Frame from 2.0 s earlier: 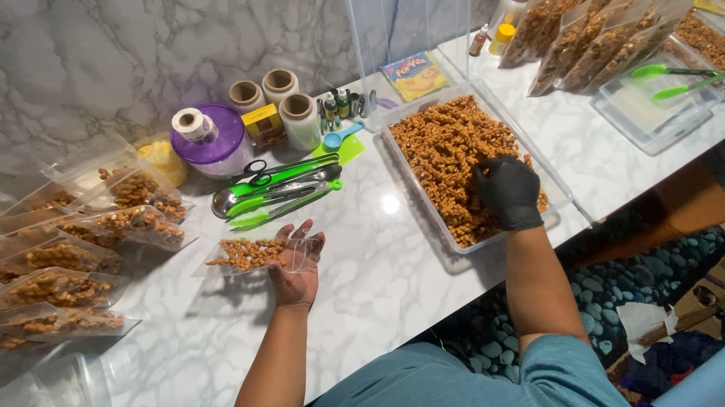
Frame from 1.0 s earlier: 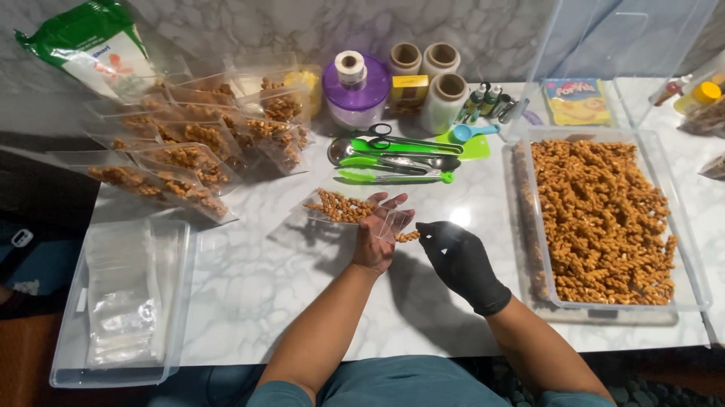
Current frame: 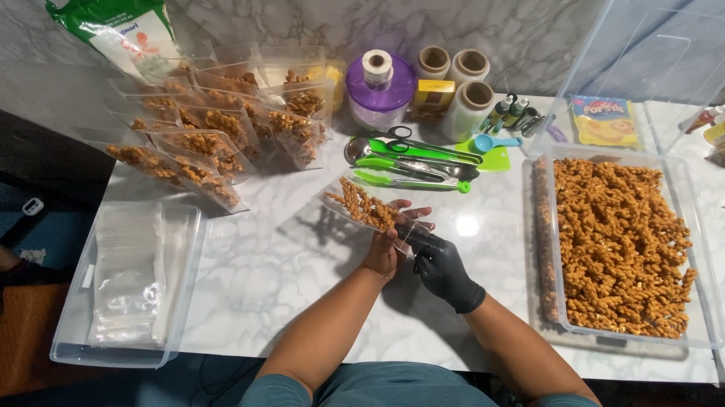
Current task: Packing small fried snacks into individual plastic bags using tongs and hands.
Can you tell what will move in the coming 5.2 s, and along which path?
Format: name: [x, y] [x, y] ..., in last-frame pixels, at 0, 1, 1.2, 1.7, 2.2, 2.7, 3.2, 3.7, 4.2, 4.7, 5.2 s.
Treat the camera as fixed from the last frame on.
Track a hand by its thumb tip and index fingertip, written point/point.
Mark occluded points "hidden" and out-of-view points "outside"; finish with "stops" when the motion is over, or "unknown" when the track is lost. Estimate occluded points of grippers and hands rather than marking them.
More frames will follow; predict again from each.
twisted fried snack: hidden hidden hidden hidden hidden hidden hidden hidden [487, 249] [394, 225] [394, 226]
left hand: [390, 228]/[404, 203] [387, 227]/[409, 204] [388, 228]/[407, 203] [388, 227]/[407, 204] [377, 222]/[405, 203] [377, 223]/[405, 203] [377, 222]/[406, 204] [377, 223]/[406, 203] [376, 228]/[398, 201] [383, 222]/[401, 199] [390, 227]/[404, 204]
right hand: [417, 252]/[406, 251] [408, 269]/[395, 235] [412, 266]/[400, 240] [420, 271]/[415, 261] [631, 271]/[670, 262] [641, 256]/[650, 249] [628, 221]/[645, 217] [636, 235]/[639, 223] [502, 267]/[497, 248] [414, 234]/[417, 234] [416, 231]/[412, 235]

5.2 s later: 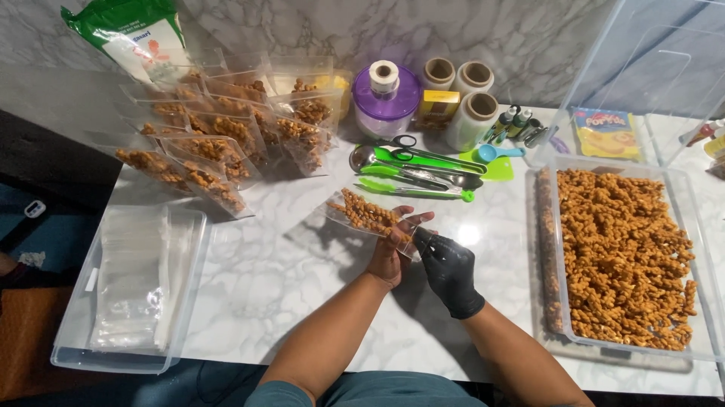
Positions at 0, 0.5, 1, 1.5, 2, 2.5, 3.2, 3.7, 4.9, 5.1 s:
left hand: [394, 233]/[407, 211] [393, 234]/[411, 213] [394, 231]/[410, 212] [391, 229]/[412, 210] [395, 235]/[416, 214] [390, 233]/[416, 215] [379, 232]/[414, 213] [380, 232]/[415, 213] [377, 228]/[404, 207] [373, 225]/[403, 207]
right hand: [419, 238]/[416, 242] [416, 246]/[415, 245] [422, 261]/[408, 250] [416, 272]/[403, 251] [419, 267]/[405, 248] [424, 269]/[418, 262] [645, 287]/[653, 255] [610, 275]/[616, 267] [436, 244]/[448, 228] [443, 242]/[453, 228]

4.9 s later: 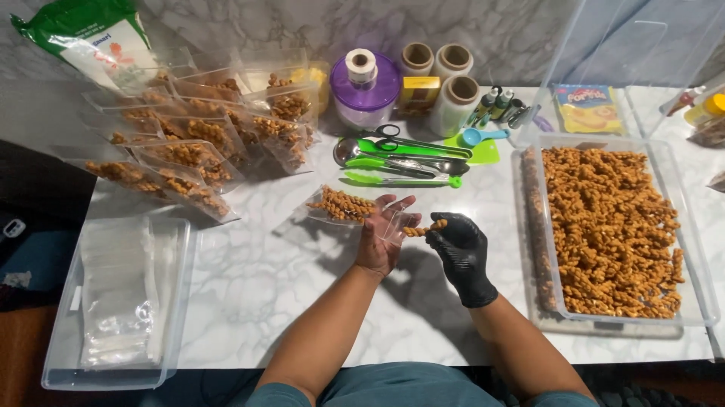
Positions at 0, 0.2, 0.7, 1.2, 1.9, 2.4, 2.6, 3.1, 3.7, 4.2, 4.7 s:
clear plastic bag of snacks: [353, 210] [354, 211] [361, 213] [367, 213] stops
twisted fried snack: [424, 228] [430, 225] [405, 230] [388, 230] [378, 223] hidden hidden hidden hidden hidden hidden
left hand: [365, 221]/[390, 198] [361, 219]/[389, 198] [380, 235]/[399, 200] [397, 240]/[407, 203] [394, 233]/[409, 204] [384, 228]/[403, 203] [385, 228]/[405, 203] [388, 232]/[410, 206] [384, 233]/[413, 207] stops
right hand: [425, 232]/[436, 216] [432, 230]/[441, 215] [413, 237]/[422, 227] [414, 232]/[413, 232] [405, 238]/[408, 236] [418, 258]/[416, 249] [417, 260]/[415, 254] [411, 262]/[395, 248] [402, 263]/[396, 262] [407, 262]/[406, 259] [412, 262]/[413, 257]

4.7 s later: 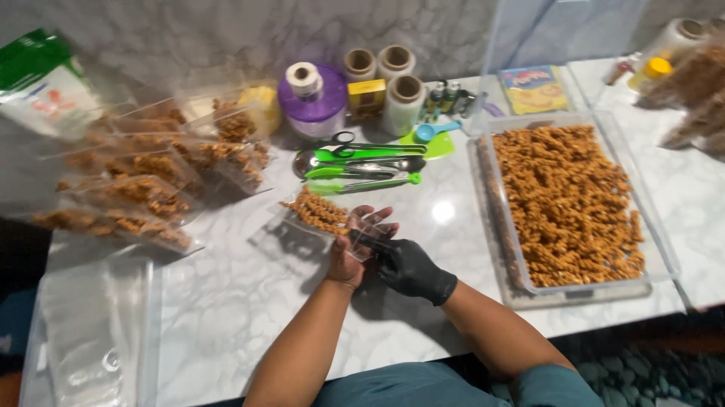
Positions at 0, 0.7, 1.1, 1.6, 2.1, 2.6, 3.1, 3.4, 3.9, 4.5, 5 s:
clear plastic bag of snacks: [325, 217] [318, 221] [316, 221] [318, 222] [307, 224] [310, 221] [317, 218] stops
twisted fried snack: hidden hidden hidden [579, 232] [369, 236] [338, 222] hidden hidden hidden hidden hidden
left hand: [339, 239]/[369, 209] [332, 234]/[360, 207] [330, 235]/[357, 208] [331, 234]/[358, 207] [325, 231]/[342, 204] [327, 228]/[344, 201] [336, 234]/[353, 204] [335, 234]/[352, 204] [337, 239]/[354, 206] [332, 234]/[353, 203] [342, 238]/[365, 207]
right hand: [376, 264]/[377, 259] [566, 228]/[590, 220] [555, 228]/[564, 218] [565, 221]/[568, 214] [381, 242]/[378, 233] [367, 237]/[363, 233] [360, 256]/[354, 250] [363, 255]/[351, 240] [362, 262]/[358, 238] [365, 258]/[358, 232] [360, 261]/[348, 232]

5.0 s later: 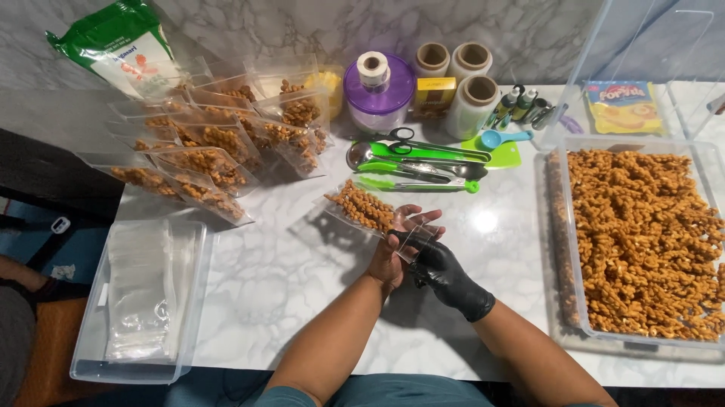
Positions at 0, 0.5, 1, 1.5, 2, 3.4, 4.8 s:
left hand: [390, 239]/[417, 210] [392, 239]/[418, 210] [399, 243]/[425, 215] [392, 239]/[420, 214] [387, 237]/[411, 211] [391, 239]/[411, 210] [407, 241]/[424, 217]
right hand: [403, 265]/[396, 233] [393, 276]/[392, 226] [394, 276]/[387, 235] [394, 273]/[388, 239] [400, 272]/[392, 243] [400, 266]/[403, 244] [401, 272]/[401, 253]

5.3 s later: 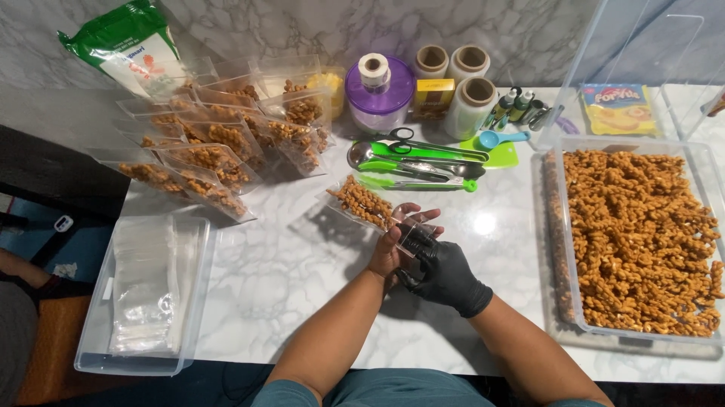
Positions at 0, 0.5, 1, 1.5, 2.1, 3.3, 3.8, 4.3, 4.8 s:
clear plastic bag of snacks: [373, 210] [377, 208] [375, 204] [371, 208] [366, 210] [362, 213] [358, 214] [366, 208] [365, 211]
twisted fried snack: hidden hidden hidden hidden [587, 275] [562, 254] [427, 225] [411, 218] [409, 227]
left hand: [396, 230]/[413, 209] [403, 235]/[419, 210] [397, 234]/[418, 213] [382, 223]/[410, 206] [374, 222]/[406, 205] [376, 224]/[404, 204] [375, 221]/[396, 200] [392, 222]/[408, 198] [388, 222]/[403, 199]
right hand: [397, 273]/[397, 236] [395, 270]/[403, 239] [396, 274]/[390, 243] [405, 278]/[400, 245] [569, 258]/[568, 254] [578, 246]/[598, 231] [438, 221]/[443, 214] [427, 232]/[427, 229] [418, 237]/[426, 230]

